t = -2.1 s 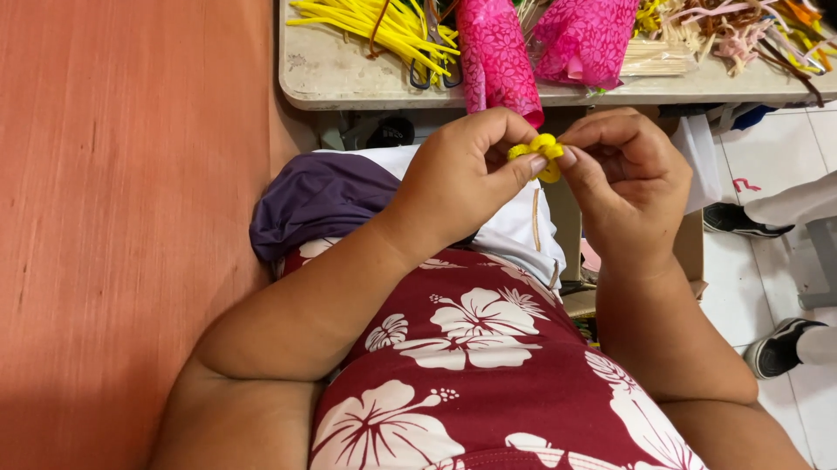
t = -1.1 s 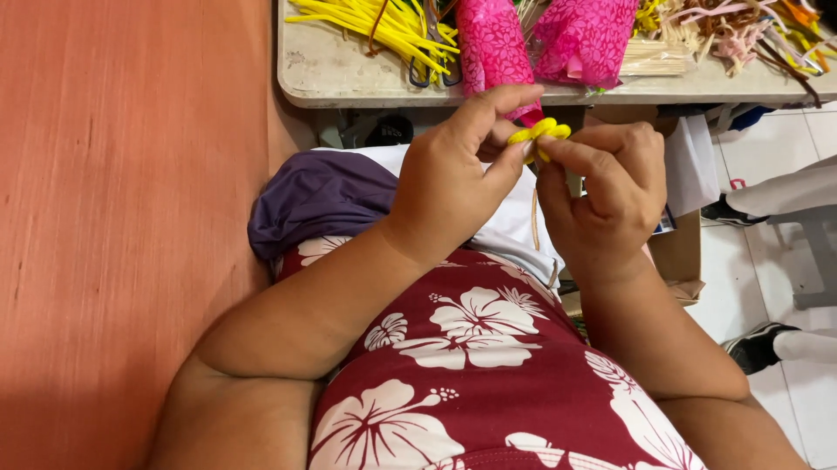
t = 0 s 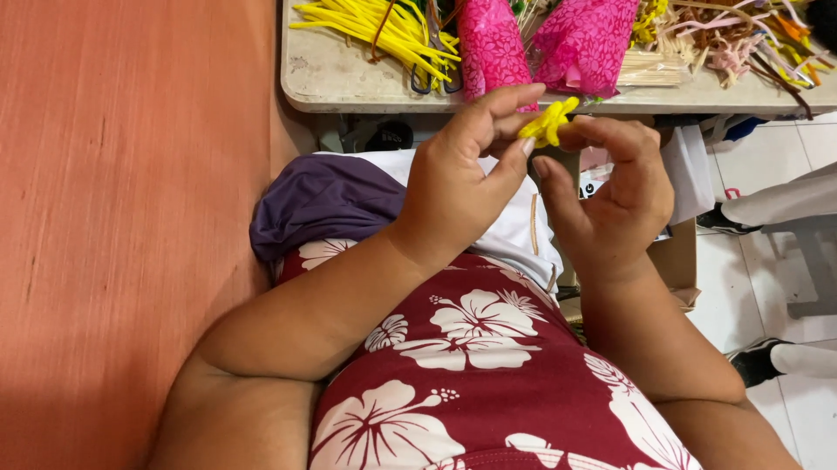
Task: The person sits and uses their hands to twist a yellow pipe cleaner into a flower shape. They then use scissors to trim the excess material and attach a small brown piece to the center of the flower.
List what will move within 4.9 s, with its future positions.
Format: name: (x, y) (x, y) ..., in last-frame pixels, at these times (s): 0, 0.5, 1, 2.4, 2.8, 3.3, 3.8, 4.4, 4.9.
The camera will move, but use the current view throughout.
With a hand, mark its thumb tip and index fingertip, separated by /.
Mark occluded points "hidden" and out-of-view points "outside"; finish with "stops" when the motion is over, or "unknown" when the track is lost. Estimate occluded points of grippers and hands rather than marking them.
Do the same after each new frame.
yellow pipe cleaner flower: (549, 121) (549, 128) (547, 124) (554, 144) (546, 157) (532, 160) (504, 142) (448, 94) (372, 80)
left hand: (523, 156)/(531, 92) (529, 166)/(535, 106) (521, 150)/(529, 97) (514, 137)/(536, 136) (536, 162)/(545, 141) (528, 182)/(546, 149) (498, 150)/(499, 146) (438, 95)/(447, 105) (375, 88)/(371, 68)
right hand: (541, 158)/(584, 125) (550, 151)/(567, 153) (552, 150)/(578, 144) (567, 155)/(580, 154) (581, 159)/(580, 156) (535, 175)/(557, 150) (536, 136)/(545, 105) (512, 92)/(515, 73) (459, 143)/(464, 129)

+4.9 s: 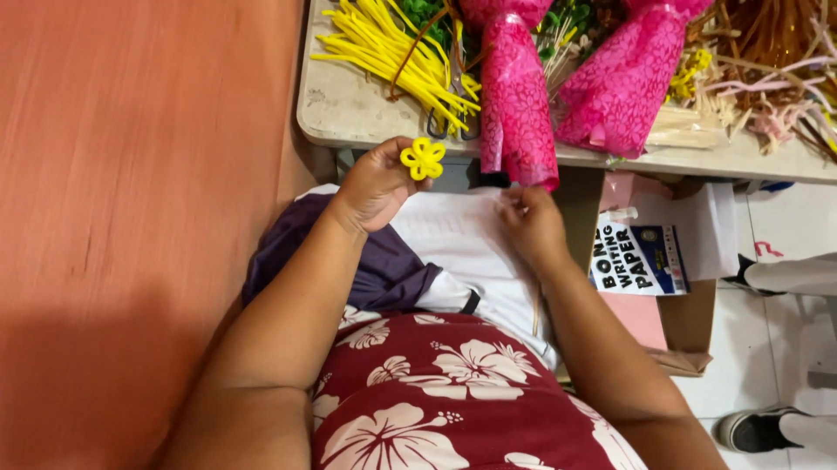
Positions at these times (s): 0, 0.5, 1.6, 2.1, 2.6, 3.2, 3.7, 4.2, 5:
yellow pipe cleaner flower: (422, 159) (327, 131) (387, 106) (393, 112) (372, 105) (364, 98) (389, 103) (412, 115) (373, 115)
black-handled scissors: (454, 98) (454, 98) (454, 98) (454, 98) (454, 112) (500, 181) (469, 187) (411, 198) (441, 158)
brown pipe cleaner: (408, 57) (408, 57) (425, 77) (427, 80) (421, 84) (410, 76) (427, 67) (450, 87) (413, 103)
left hand: (425, 169)/(423, 147) (332, 143)/(330, 136) (388, 115)/(386, 107) (392, 120)/(392, 113) (371, 111)/(372, 113) (362, 107)/(363, 99) (381, 109)/(391, 103) (408, 124)/(411, 124) (369, 122)/(369, 100)
right hand: (499, 211)/(506, 197) (511, 244)/(515, 241) (454, 115)/(461, 101) (467, 159)/(471, 158) (453, 160)/(462, 142) (542, 206)/(541, 191) (481, 209)/(478, 184) (422, 234)/(417, 222) (449, 173)/(440, 183)

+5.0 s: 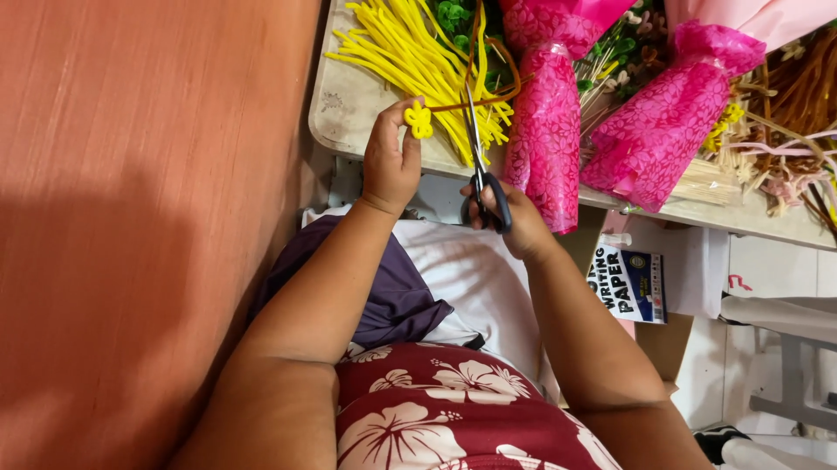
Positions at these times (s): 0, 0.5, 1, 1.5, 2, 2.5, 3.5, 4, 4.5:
yellow pipe cleaner flower: (418, 120) (406, 122) (406, 122) (372, 98) (379, 84) (507, 157) (773, 286) (787, 345) (742, 365)
black-handled scissors: (480, 172) (481, 163) (481, 168) (471, 146) (455, 68) (533, 107) stops
brown pipe cleaner: (451, 107) (444, 109) (442, 114) (406, 69) (421, 54) (548, 157) (819, 338) (818, 381) (820, 405)
left hand: (413, 126)/(417, 104) (402, 126)/(404, 108) (402, 127)/(403, 113) (377, 102)/(374, 104) (383, 93)/(380, 84) (500, 165)/(507, 145) (723, 307)/(746, 267) (736, 355)/(758, 331) (701, 376)/(734, 337)
right hand: (483, 186)/(468, 192) (484, 178)/(470, 181) (478, 181)/(474, 193) (451, 153)/(463, 168) (455, 97)/(469, 85) (585, 150)/(575, 155) (829, 336)/outside (802, 386)/outside outside

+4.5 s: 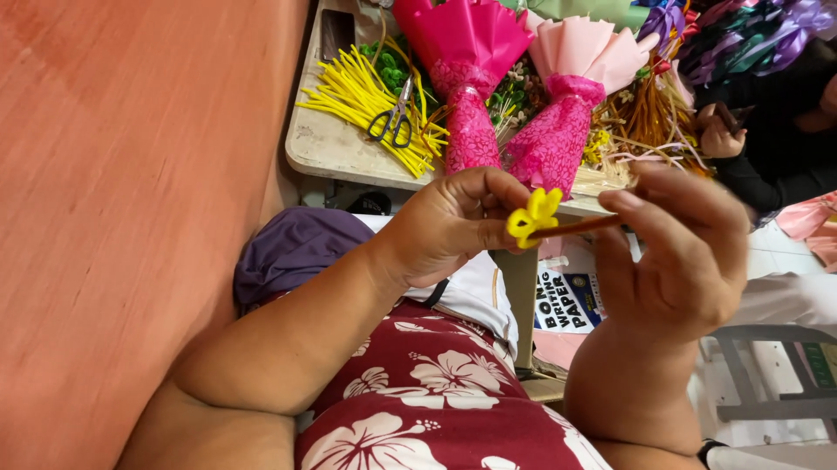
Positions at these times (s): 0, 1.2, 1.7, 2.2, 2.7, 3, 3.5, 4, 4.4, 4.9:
yellow pipe cleaner flower: (534, 218) (524, 191) (539, 197) (544, 202) (542, 231) (532, 265) (536, 218) (530, 252) (513, 239) (508, 242)
brown pipe cleaner: (578, 227) (559, 217) (568, 211) (562, 205) (558, 225) (549, 212) (536, 192) (502, 271) (494, 265) (485, 259)
left hand: (513, 233)/(525, 202) (499, 202)/(511, 178) (514, 214)/(525, 190) (523, 226)/(527, 201) (523, 245)/(530, 227) (515, 263)/(520, 245) (511, 217)/(513, 205) (517, 234)/(521, 234) (502, 221)/(509, 229) (491, 213)/(498, 223)
right hand: (591, 215)/(619, 199) (581, 222)/(601, 196) (589, 215)/(639, 193) (574, 214)/(586, 202) (553, 239)/(582, 210) (534, 288)/(527, 254) (546, 217)/(563, 201) (538, 244)/(538, 232) (500, 256)/(517, 223) (495, 255)/(512, 226)

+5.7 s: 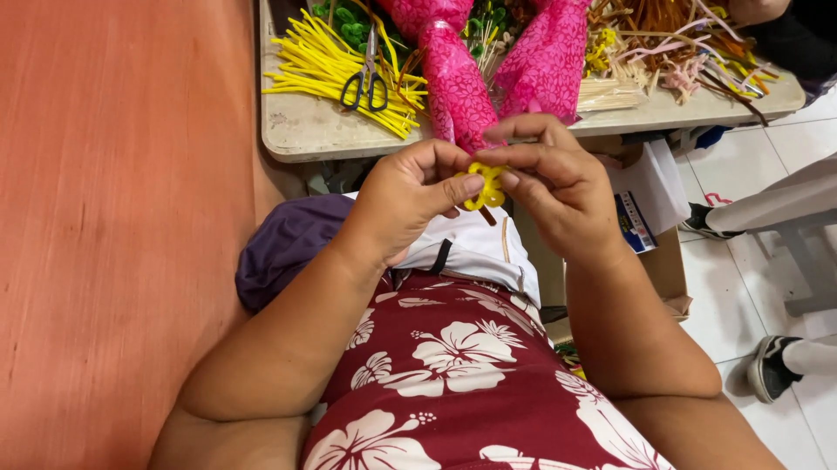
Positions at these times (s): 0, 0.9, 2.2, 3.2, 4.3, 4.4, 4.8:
yellow pipe cleaner flower: (484, 185) (477, 175) (479, 177) (488, 210) (452, 195) (455, 198) (457, 201)
brown pipe cleaner: (487, 214) (479, 205) (514, 191) (510, 201) (495, 189) (493, 193) (500, 192)
left hand: (480, 180)/(474, 167) (466, 165)/(462, 163) (468, 172)/(478, 159) (481, 213)/(505, 180) (443, 196)/(458, 190) (449, 199)/(462, 194) (448, 202)/(466, 193)
right hand: (500, 176)/(482, 156) (470, 231)/(508, 154) (500, 207)/(518, 157) (513, 201)/(514, 189) (505, 204)/(533, 170) (506, 192)/(524, 183) (517, 186)/(524, 199)

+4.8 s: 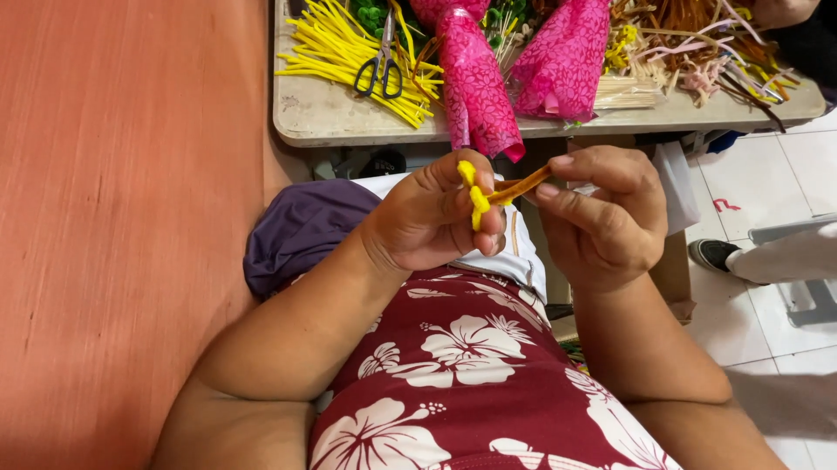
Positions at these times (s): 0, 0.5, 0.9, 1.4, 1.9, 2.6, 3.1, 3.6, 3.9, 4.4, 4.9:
yellow pipe cleaner flower: (473, 195) (472, 194) (478, 198) (481, 187) (485, 190) (483, 197) (491, 188) (498, 226) (506, 193) (503, 192) (491, 182)
brown pipe cleaner: (518, 188) (514, 194) (515, 201) (499, 190) (502, 194) (502, 202) (502, 198) (502, 193) stops
left hand: (464, 196)/(483, 187) (463, 194)/(479, 188) (472, 199)/(489, 192) (476, 183)/(487, 179) (476, 186)/(497, 172) (480, 195)/(500, 175) (482, 188)/(504, 168) (494, 230)/(505, 207) (467, 160)/(507, 157) (471, 143)/(503, 176) (500, 203)/(506, 170)
right hand: (535, 182)/(542, 195) (539, 189)/(553, 200) (552, 206)/(579, 171) (504, 204)/(506, 186) (510, 194)/(504, 189) (509, 208)/(503, 202) (516, 193)/(503, 192) (514, 218)/(504, 222) (523, 198)/(519, 185) (529, 191)/(510, 193) (517, 185)/(512, 183)

